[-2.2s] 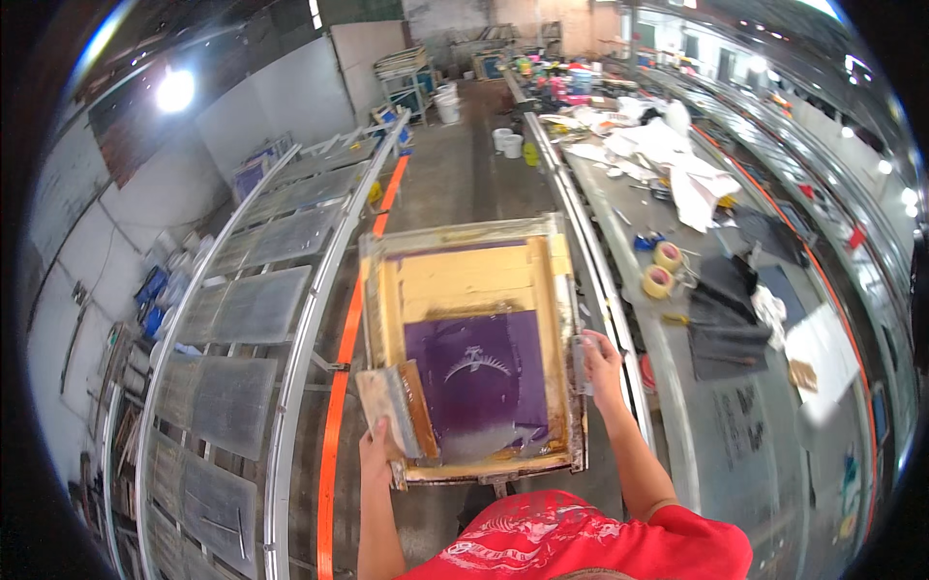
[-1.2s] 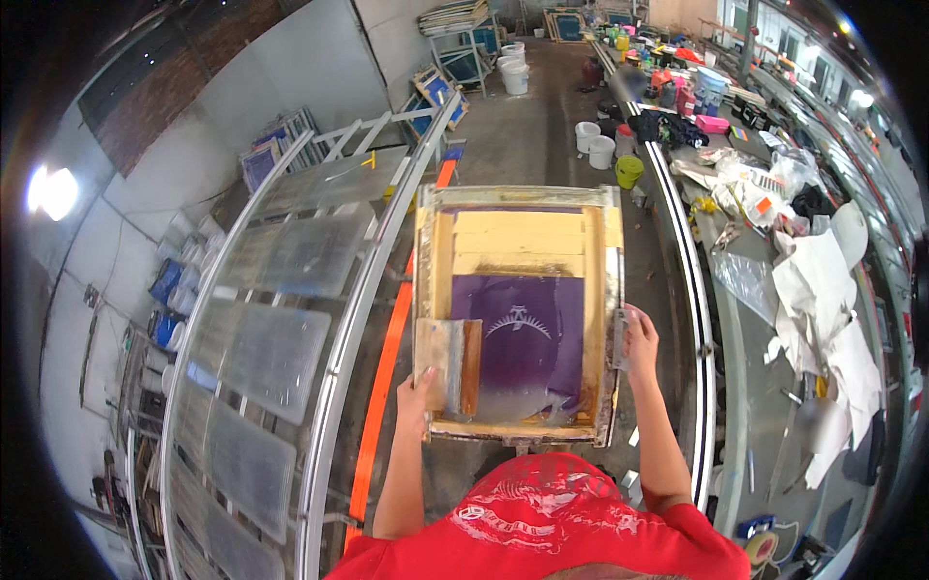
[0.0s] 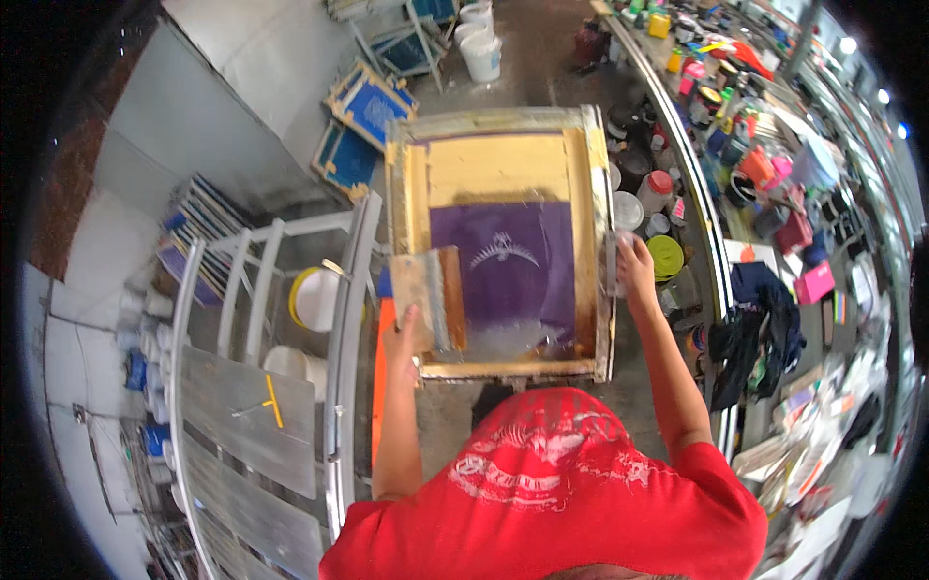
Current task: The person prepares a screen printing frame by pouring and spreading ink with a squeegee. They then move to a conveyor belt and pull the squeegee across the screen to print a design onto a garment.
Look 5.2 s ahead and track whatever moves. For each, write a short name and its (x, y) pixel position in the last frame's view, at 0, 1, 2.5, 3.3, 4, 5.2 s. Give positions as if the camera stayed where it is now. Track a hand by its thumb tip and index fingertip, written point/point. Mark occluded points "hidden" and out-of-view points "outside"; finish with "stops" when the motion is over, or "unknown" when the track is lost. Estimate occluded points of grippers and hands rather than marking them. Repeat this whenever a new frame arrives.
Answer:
wooden printing screen with purple mesh: (501, 244) (496, 49) outside outside (606, 1) (608, 1)
wooden squeegee with amber blade: (428, 300) (441, 67) (469, 7) outside outside outside
left hand: (413, 305)/(411, 307) (432, 62)/(429, 81) (468, 3)/(466, 13) outside outside outside
right hand: (621, 238)/(616, 233) (566, 49)/(565, 55) outside outside (603, 7)/(605, 11) outside

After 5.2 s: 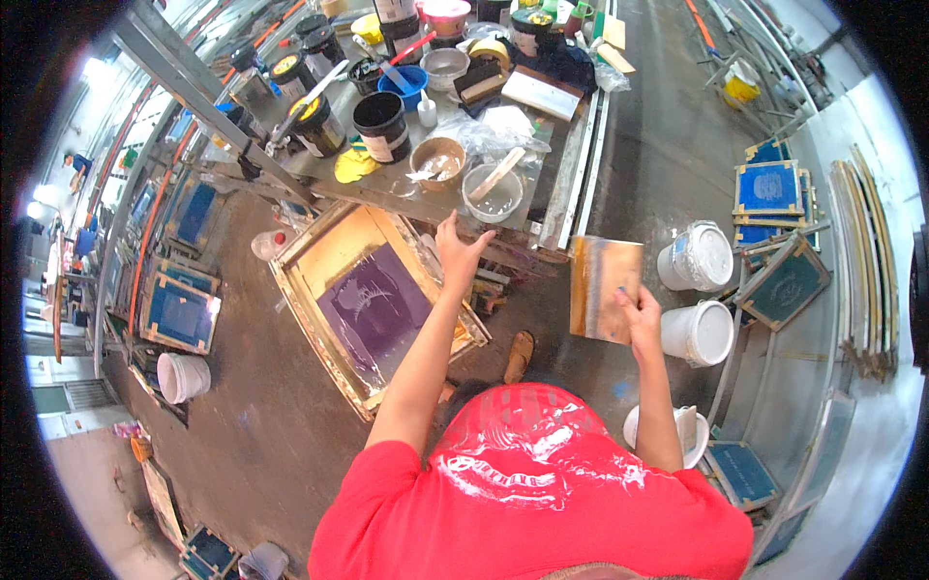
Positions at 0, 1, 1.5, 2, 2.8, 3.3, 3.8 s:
wooden squeegee with amber blade: (605, 290) (459, 210) (301, 345) (383, 335) (366, 345) (391, 337) (374, 329)
clear plastic ink cup with spatula: (492, 191) (414, 314) (382, 411) (294, 462) (303, 470) (319, 443) (341, 427)
left hand: (490, 235)/(454, 212) (427, 337)/(391, 307) (398, 424)/(373, 386) (331, 463)/(299, 445) (342, 469)/(305, 456) (355, 439)/(322, 436) (373, 426)/(343, 422)
right hand: (617, 292)/(618, 286) (469, 259)/(477, 232) (345, 363)/(327, 353) (403, 328)/(389, 321) (373, 348)/(359, 348) (402, 336)/(387, 344) (373, 331)/(362, 319)

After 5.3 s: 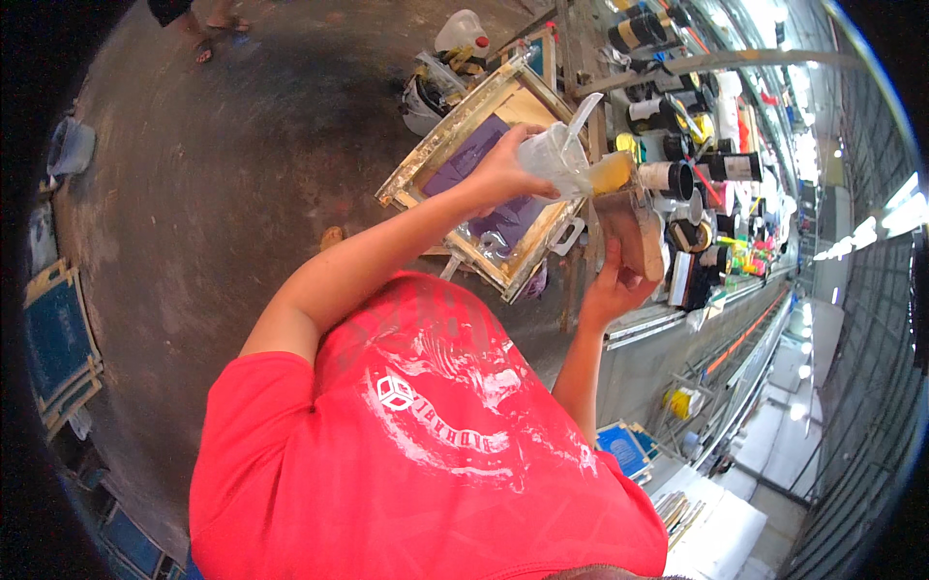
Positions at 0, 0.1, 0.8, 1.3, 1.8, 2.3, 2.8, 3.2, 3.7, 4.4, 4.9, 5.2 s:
wooden squeegee with amber blade: (627, 217) (622, 213) (613, 214) (561, 216) (539, 238) (485, 187) (452, 205) (485, 203) (609, 232) (614, 219) (572, 211) (482, 211)
clear plastic ink cup with spatula: (556, 161) (558, 158) (549, 142) (492, 149) (400, 162) (379, 167) (369, 217) (401, 201) (525, 204) (560, 158) (546, 123) (478, 102)
left hand: (554, 195)/(546, 135) (561, 190)/(551, 130) (555, 188)/(535, 109) (486, 195)/(474, 118) (405, 203)/(384, 139) (381, 203)/(366, 150) (375, 248)/(357, 205) (393, 231)/(382, 179) (513, 230)/(517, 182) (562, 191)/(552, 133) (541, 164)/(522, 93) (474, 150)/(460, 72)
right hand: (611, 242)/(646, 242) (607, 237)/(633, 232) (615, 243)/(628, 226) (564, 223)/(576, 221) (527, 235)/(545, 240) (496, 189)/(506, 174) (453, 201)/(451, 184) (503, 196)/(492, 180) (605, 258)/(646, 251) (609, 246)/(626, 231) (588, 242)/(593, 220) (487, 234)/(491, 209)

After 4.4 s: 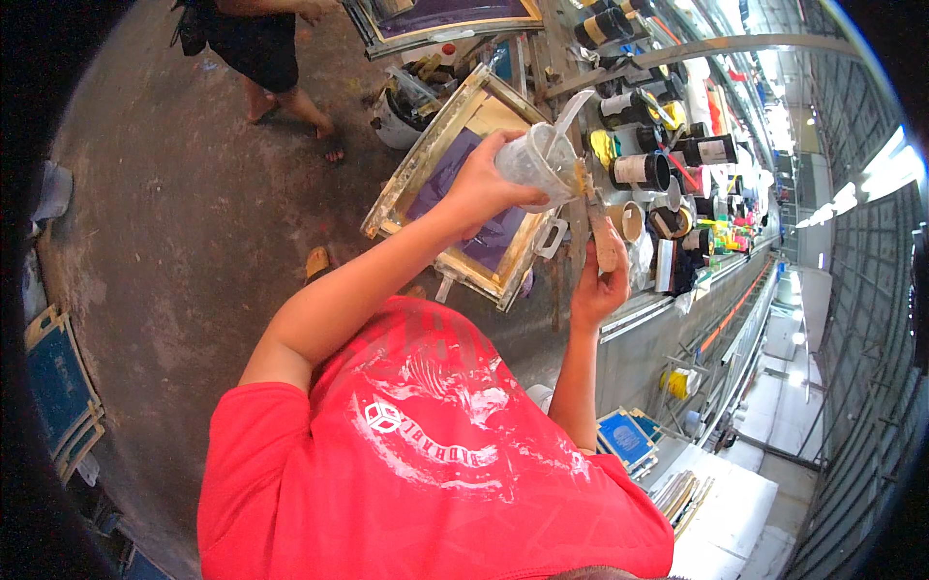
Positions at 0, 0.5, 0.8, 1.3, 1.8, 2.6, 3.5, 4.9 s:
wooden squeegee with amber blade: (597, 220) (555, 215) (465, 222) (448, 166) (415, 231) (436, 219) (566, 198) (568, 198)
clear plastic ink cup with spatula: (540, 167) (544, 132) (521, 117) (492, 102) (474, 122) (394, 210) (512, 201) (622, 111)
left hand: (545, 200)/(530, 142) (523, 176)/(498, 106) (457, 169)/(435, 90) (403, 171)/(378, 99) (399, 189)/(377, 116) (361, 253)/(344, 207) (474, 231)/(476, 182) (534, 157)/(513, 82)
right hand: (594, 247)/(609, 231) (573, 244)/(576, 222) (472, 244)/(474, 219) (445, 175)/(449, 160) (420, 239)/(413, 225) (444, 226)/(440, 213) (583, 220)/(594, 197) (580, 221)/(586, 204)

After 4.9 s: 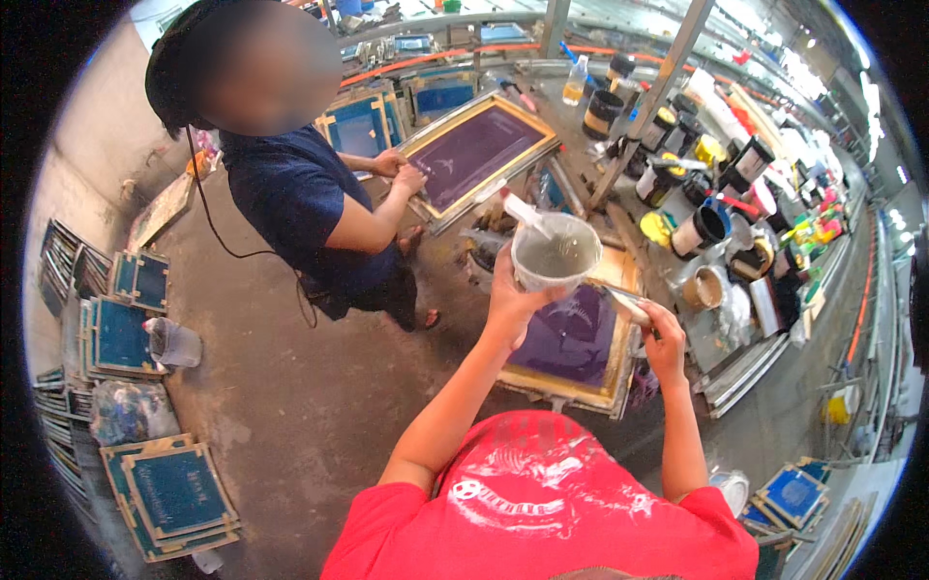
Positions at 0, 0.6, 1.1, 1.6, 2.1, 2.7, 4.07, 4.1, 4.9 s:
wooden squeegee with amber blade: (627, 303) (589, 353) (592, 350) (612, 364) (599, 348) (500, 290) (505, 296) stops
clear plastic ink cup with spatula: (555, 254) (427, 190) (420, 180) (432, 156) (450, 108) stops
brown paper ink cup: (704, 287) (704, 287) (704, 287) (704, 287) (704, 287) (704, 287) (697, 289) (696, 289) (685, 331)
left hand: (564, 291)/(527, 234) (421, 205)/(398, 179) (416, 192)/(396, 175) (439, 171)/(411, 153) (539, 291)/(538, 246) (491, 303)/(484, 309) (686, 314)/(677, 280) (686, 313)/(677, 279) (673, 354)/(670, 320)
right hand: (646, 319)/(643, 302) (601, 365)/(604, 348) (602, 361)/(608, 348) (623, 369)/(625, 360) (609, 358)/(618, 343) (572, 392)/(584, 373) (689, 287)/(686, 277) (691, 284)/(690, 273) (703, 359)/(694, 352)

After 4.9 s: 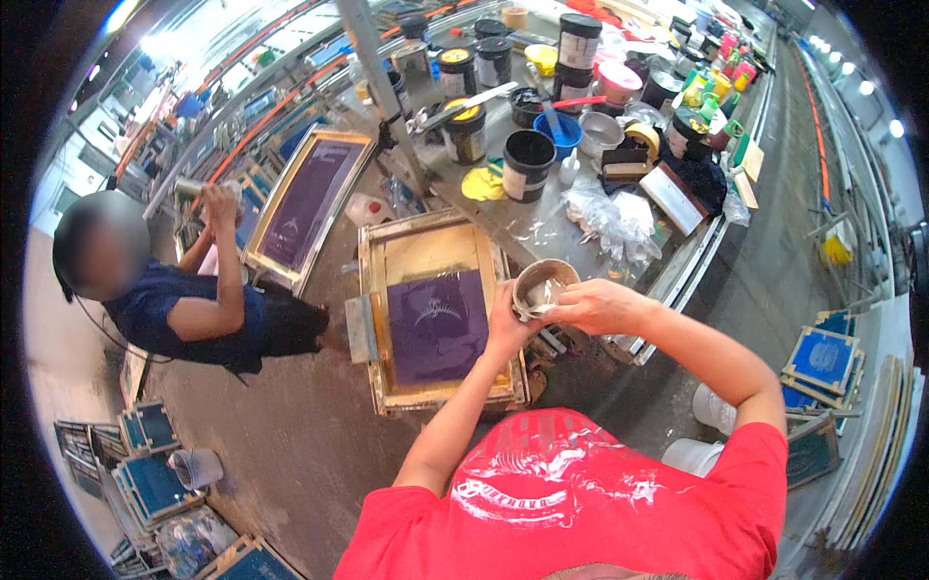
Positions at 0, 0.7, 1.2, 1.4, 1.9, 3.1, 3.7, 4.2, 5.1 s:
brown paper ink cup: (544, 290) (501, 355) (515, 359) (520, 366) (506, 352) (481, 344) (534, 323) (487, 348) (555, 274)
flat white stirring stick: (544, 304) (497, 356) (520, 365) (518, 360) (505, 345) (496, 347) (550, 300) (489, 319) (557, 261)
open black tub with white label: (527, 165) (527, 165) (527, 165) (527, 165) (527, 165) (527, 165) (527, 165) (528, 164) (627, 207)
left hand: (548, 318)/(528, 283) (507, 380)/(488, 334) (522, 387)/(498, 345) (527, 392)/(502, 351) (515, 375)/(486, 340) (494, 369)/(464, 332) (543, 349)/(515, 312) (509, 368)/(470, 349) (563, 300)/(532, 274)
right hand: (569, 320)/(548, 319) (537, 359)/(506, 363) (544, 361)/(536, 357) (541, 350)/(535, 345) (531, 343)/(523, 339) (517, 348)/(508, 343) (576, 267)/(579, 247) (516, 189)/(547, 150) (602, 243)/(642, 199)

